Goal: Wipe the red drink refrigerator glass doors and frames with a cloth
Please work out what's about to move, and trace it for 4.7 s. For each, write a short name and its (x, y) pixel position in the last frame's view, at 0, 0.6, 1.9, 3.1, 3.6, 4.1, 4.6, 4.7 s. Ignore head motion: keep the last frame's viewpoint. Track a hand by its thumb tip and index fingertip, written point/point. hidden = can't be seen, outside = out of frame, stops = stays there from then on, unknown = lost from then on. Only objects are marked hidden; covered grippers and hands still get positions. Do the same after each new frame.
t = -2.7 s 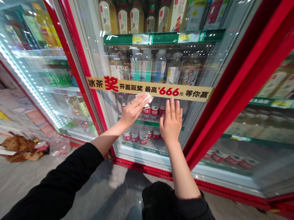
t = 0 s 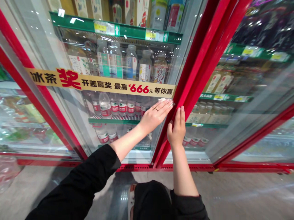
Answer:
white cleaning cloth: (165, 102) (167, 106) (158, 111) (142, 107) (137, 107) (137, 109) (127, 113) (123, 105)
left hand: (163, 114)/(174, 107) (163, 114)/(172, 109) (153, 119)/(163, 115) (108, 112)/(110, 103) (107, 112)/(110, 102) (80, 109)/(80, 96) (72, 105)/(68, 91) (72, 105)/(68, 91)
right hand: (173, 123)/(179, 108) (173, 124)/(180, 108) (165, 124)/(170, 111) (145, 114)/(140, 105) (140, 113)/(135, 106) (140, 115)/(134, 107) (132, 119)/(126, 112) (126, 114)/(119, 106)

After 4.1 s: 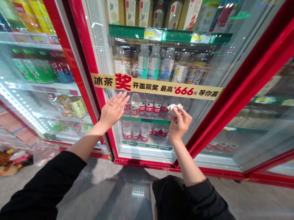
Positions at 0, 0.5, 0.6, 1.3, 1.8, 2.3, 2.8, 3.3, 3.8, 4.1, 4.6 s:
white cleaning cloth: (174, 109) (163, 113) (160, 106) (145, 101) (148, 102) (143, 107) (131, 110) (119, 105) (111, 96) (118, 106) (112, 104)
left hand: (122, 108)/(128, 97) (113, 104)/(113, 91) (113, 104)/(113, 91) (113, 104)/(114, 92) (114, 105)/(116, 93) (114, 105)/(115, 94) (104, 103)/(97, 91) (105, 104)/(95, 93) (106, 106)/(96, 96) stops
right hand: (176, 116)/(172, 108) (167, 119)/(163, 112) (162, 114)/(158, 106) (148, 109)/(141, 102) (151, 110)/(144, 103) (148, 113)/(141, 106) (133, 117)/(125, 112) (121, 113)/(114, 110) (113, 105)/(107, 101) (121, 113)/(115, 109) (114, 111)/(107, 108)

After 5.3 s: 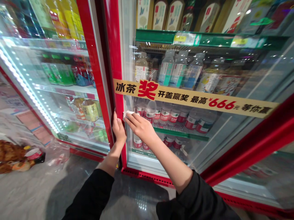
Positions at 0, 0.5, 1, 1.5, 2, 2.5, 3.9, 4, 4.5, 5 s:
white cleaning cloth: (128, 115) (124, 119) (120, 113) (120, 109) (121, 112) (121, 111) (126, 119) (129, 116) (127, 122) (127, 125)
left hand: (117, 120)/(115, 111) (119, 128)/(119, 123) stops
right hand: (129, 122)/(124, 118) (128, 126)/(121, 121) (122, 122)/(116, 117) (122, 117)/(115, 112) (122, 121)/(115, 115) (122, 121)/(113, 117) (128, 127)/(120, 124) (130, 125)/(122, 120) (129, 131)/(120, 127) (129, 134)/(120, 130)

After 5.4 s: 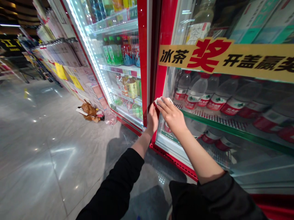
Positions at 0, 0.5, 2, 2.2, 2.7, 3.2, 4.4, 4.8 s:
white cleaning cloth: (162, 101) (165, 104) (205, 119) (208, 115) (217, 115) (231, 120) (226, 127) (242, 122)
left hand: (154, 107)/(155, 101) (154, 106)/(154, 100) (195, 121)/(201, 104) (191, 123)/(197, 108) (188, 125)/(195, 110) (200, 122)/(206, 105) (198, 121)/(199, 107) (199, 121)/(199, 106)
right hand: (162, 111)/(155, 105) (167, 113)/(158, 108) (198, 129)/(188, 123) (208, 127)/(197, 117) (216, 128)/(203, 119) (230, 135)/(218, 123) (228, 140)/(215, 129) (243, 139)/(232, 125)

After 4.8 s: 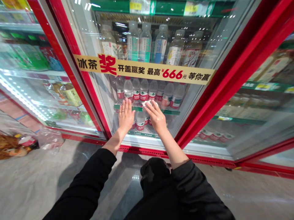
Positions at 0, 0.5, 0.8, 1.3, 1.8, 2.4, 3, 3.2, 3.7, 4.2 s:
white cleaning cloth: (147, 103) (153, 101) (147, 109) (158, 106) (157, 108) (162, 110) (174, 110) (182, 104) (185, 106) (182, 110)
left hand: (133, 111)/(130, 100) (133, 111)/(130, 100) (134, 112)/(130, 100) (151, 112)/(154, 97) (152, 114)/(153, 97) (154, 115)/(153, 97) stops
right hand: (151, 113)/(143, 107) (155, 110)/(149, 102) (152, 117)/(145, 111) (160, 114)/(157, 106) (159, 117)/(155, 109) (167, 118)/(162, 109) (176, 119)/(177, 109) (181, 115)/(185, 104) (184, 116)/(191, 106) (181, 119)/(188, 109)

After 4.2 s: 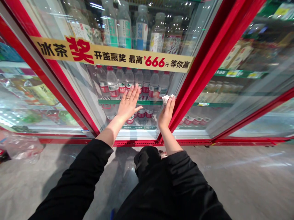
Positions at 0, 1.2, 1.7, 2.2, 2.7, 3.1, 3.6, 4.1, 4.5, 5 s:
white cleaning cloth: (167, 99) (161, 102) (164, 99) (158, 98) (153, 96) (134, 100) (128, 100) (123, 103) (121, 105) (116, 104)
left hand: (143, 108)/(138, 88) (141, 107)/(139, 88) (142, 107)/(139, 89) (141, 107)/(139, 89) (133, 109)/(131, 91) (122, 113)/(121, 98) (121, 113)/(121, 99) (119, 113)/(120, 99) (105, 112)/(100, 96) (105, 112)/(102, 96)
right hand: (167, 108)/(172, 98) (162, 111)/(160, 101) (163, 109)/(162, 98) (160, 107)/(157, 97) (157, 106)/(152, 96) (142, 107)/(134, 100) (136, 107)/(128, 99) (130, 110)/(121, 103) (127, 111)/(118, 104) (122, 110)/(112, 104)

